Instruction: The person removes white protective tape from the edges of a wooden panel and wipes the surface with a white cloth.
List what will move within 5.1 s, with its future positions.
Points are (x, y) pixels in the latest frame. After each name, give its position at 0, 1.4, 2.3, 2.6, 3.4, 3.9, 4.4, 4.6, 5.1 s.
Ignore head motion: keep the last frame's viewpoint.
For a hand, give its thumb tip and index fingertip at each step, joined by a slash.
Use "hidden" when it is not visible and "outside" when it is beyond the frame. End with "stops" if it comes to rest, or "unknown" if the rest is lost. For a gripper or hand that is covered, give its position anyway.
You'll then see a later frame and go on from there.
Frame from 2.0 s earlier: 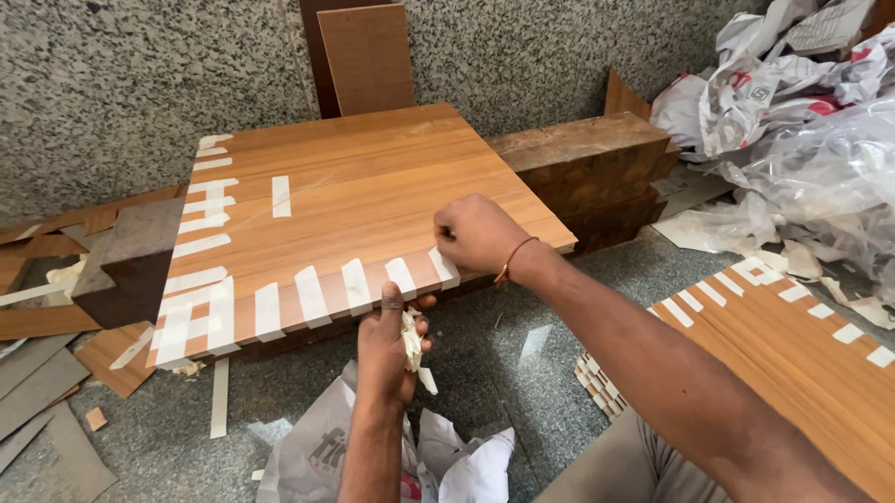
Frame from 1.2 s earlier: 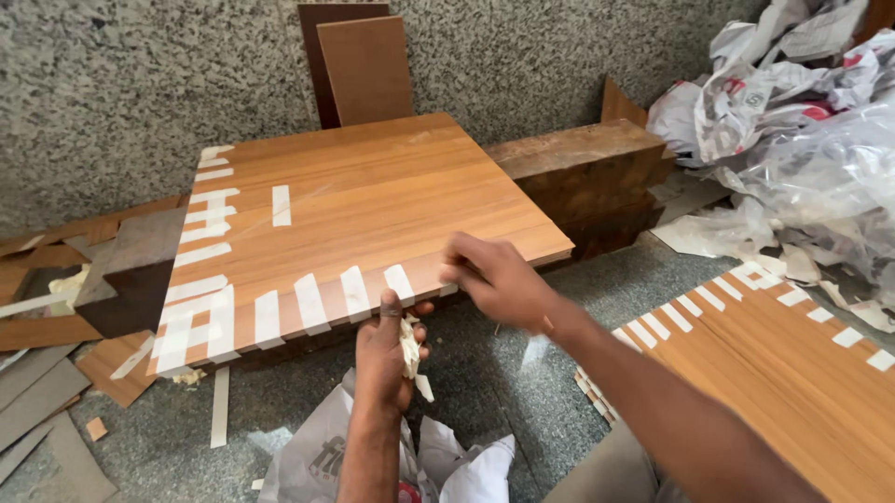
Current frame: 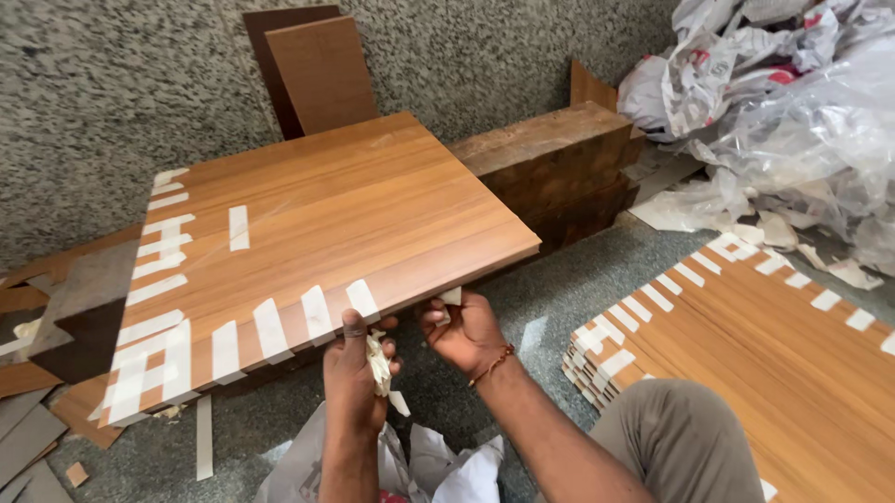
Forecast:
strip of white tape: (450, 296) (461, 309) (461, 305) (460, 303) (453, 300) (452, 301) (445, 304) (445, 309) (463, 315)
right hand: (446, 287)/(442, 286) (456, 293)/(457, 296) (455, 294)/(460, 297) (456, 288)/(456, 296) (448, 286)/(454, 290) (445, 290)/(453, 294) (448, 288)/(445, 293) (443, 288)/(436, 289) (465, 297)/(468, 309)

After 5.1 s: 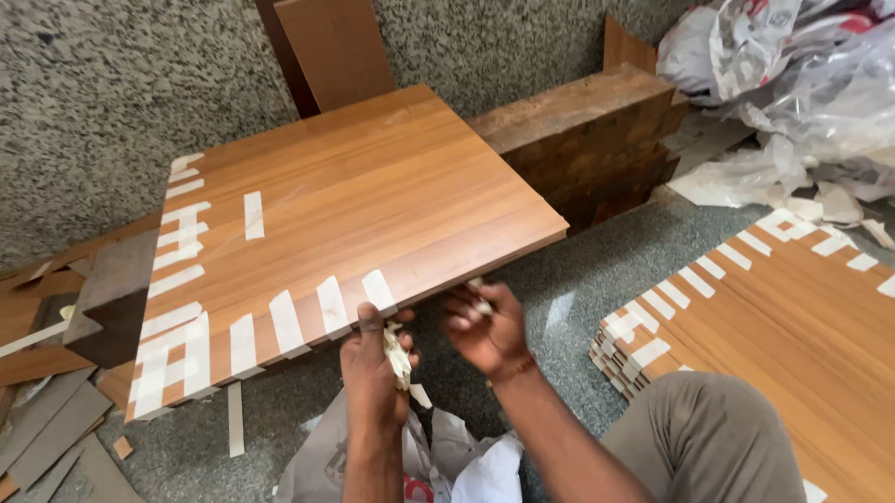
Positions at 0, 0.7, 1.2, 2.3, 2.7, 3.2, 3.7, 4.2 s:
wood-grain laminated panel: (327, 225) (340, 210) (351, 210) (344, 206) (340, 208) (335, 205) (325, 200) (334, 203)
crumpled wad of masking tape: (397, 355) (349, 273) (357, 268) (326, 268) (319, 266) (311, 265) (302, 263) (307, 269)
left hand: (362, 306)/(397, 307) (359, 274)/(366, 261) (370, 276)/(371, 271) (356, 270)/(356, 261) (367, 300)/(372, 290) (406, 378)/(406, 360) (320, 272)/(320, 258) (328, 278)/(326, 270)
right hand: (482, 281)/(485, 294) (459, 295)/(459, 262) (454, 273)/(447, 260) (443, 284)/(442, 260) (444, 280)/(441, 258) (447, 282)/(441, 256) (429, 281)/(433, 254) (432, 253)/(400, 235)

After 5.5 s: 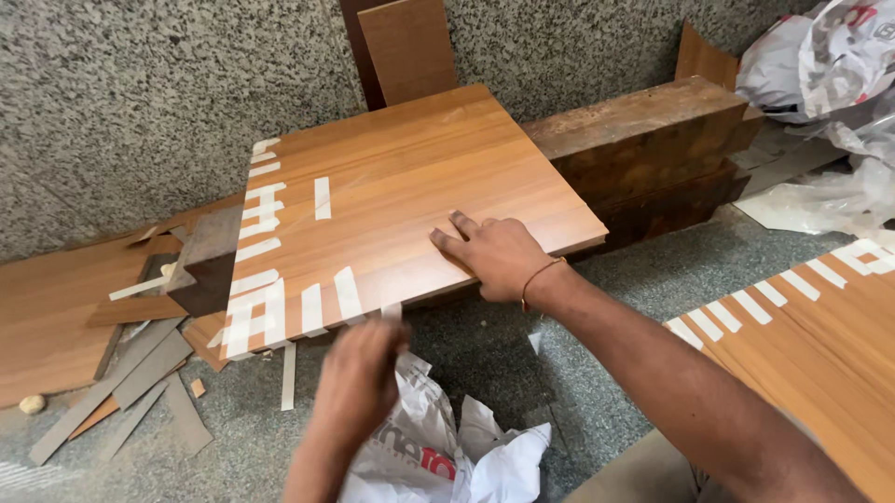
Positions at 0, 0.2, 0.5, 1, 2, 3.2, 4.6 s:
strip of white tape: (347, 293) (347, 293) (347, 293) (355, 290) (365, 292) (393, 317) hidden
strip of white tape: (312, 309) (312, 309) (312, 309) (312, 309) (312, 309) (312, 309) (366, 308)
left hand: (392, 355)/(405, 341) (381, 357)/(388, 346) (426, 380)/(418, 372) (353, 269)/(352, 259) (355, 261)/(347, 261) (418, 358)/(416, 351) (357, 285)/(352, 281)
right hand: (490, 275)/(436, 232) (490, 275)/(437, 232) (488, 267)/(436, 225) (496, 263)/(440, 225) (497, 256)/(442, 222) (508, 249)/(447, 216) (517, 243)/(455, 214)

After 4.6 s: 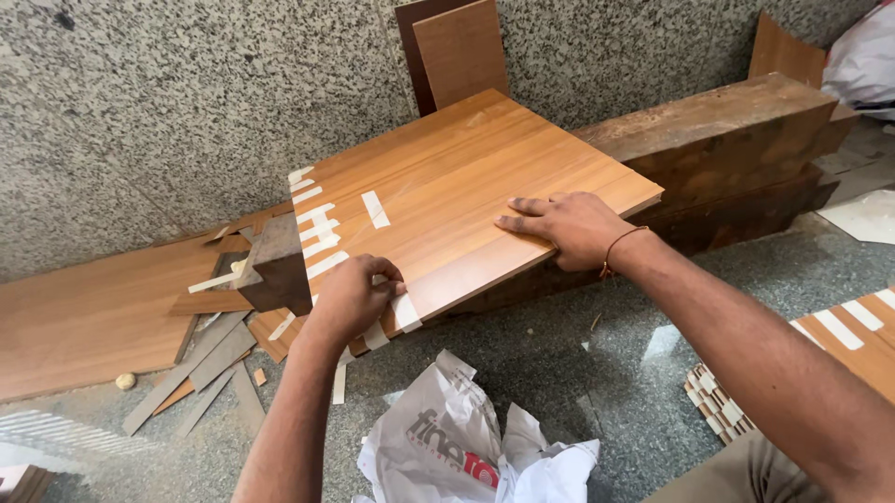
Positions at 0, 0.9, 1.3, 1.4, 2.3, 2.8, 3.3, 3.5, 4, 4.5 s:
strip of white tape: (404, 310) (404, 306) (406, 307) (405, 314) (416, 335) hidden hidden hidden hidden hidden
left hand: (400, 287)/(395, 283) (385, 292)/(388, 284) (394, 285)/(395, 283) (399, 286)/(393, 283) (415, 380)/(423, 349) (423, 387)/(422, 386) (350, 295)/(330, 263) (360, 293)/(357, 273) (354, 297)/(356, 293) (353, 284)/(353, 282)

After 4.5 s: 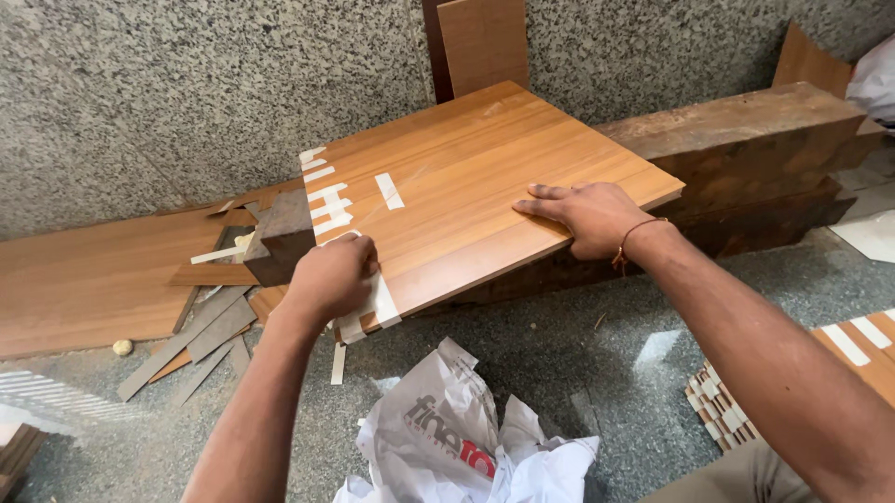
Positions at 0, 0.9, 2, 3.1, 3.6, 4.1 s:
crumpled wad of masking tape: hidden hidden (317, 360) (301, 388) (358, 433) (336, 334)
strip of white tape: (350, 327) (350, 327) (351, 325) (347, 357) (345, 357) hidden
left hand: (370, 265)/(370, 263) (360, 396)/(361, 387) (346, 304)/(347, 299) (330, 383)/(327, 378) (348, 377)/(346, 372) (339, 269)/(355, 274)

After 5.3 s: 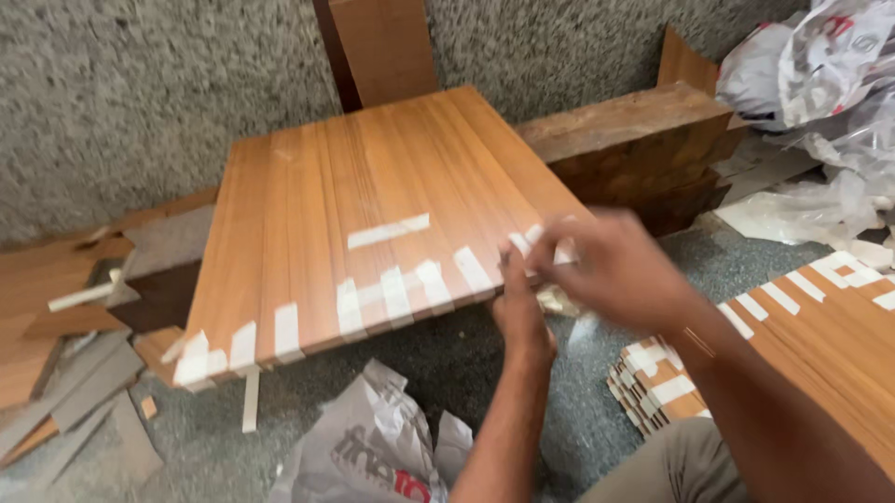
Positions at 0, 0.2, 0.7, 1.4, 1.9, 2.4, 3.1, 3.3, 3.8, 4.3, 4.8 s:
wood-grain laminated panel: (371, 217) (380, 207) (378, 204) (391, 205) (361, 210) (353, 215) (367, 217) stops
crumpled wad of masking tape: (557, 299) (545, 309) (533, 313) (502, 325) (480, 331) stops
strip of white tape: (270, 343) (270, 343) (270, 343) (270, 343) (270, 343) (565, 233) (575, 240) (572, 242) (572, 284) (520, 379) (513, 300)
left hand: (504, 248)/(521, 243) (493, 249)/(514, 244) (484, 250)/(498, 247) (449, 263)/(477, 250) (436, 258)/(473, 267) (434, 258)/(467, 264) (437, 260)/(469, 268) (438, 260)/(467, 268) (434, 263)/(464, 275) (437, 259)/(462, 266) (439, 257)/(459, 259)
right hand: (542, 268)/(544, 263) outside outside (556, 261)/(552, 249) (581, 200)/(575, 200) (573, 211)/(570, 209) (578, 220)/(579, 209) (571, 217)/(579, 215) (583, 309)/(584, 300) (528, 387)/(556, 393) (511, 260)/(547, 262)

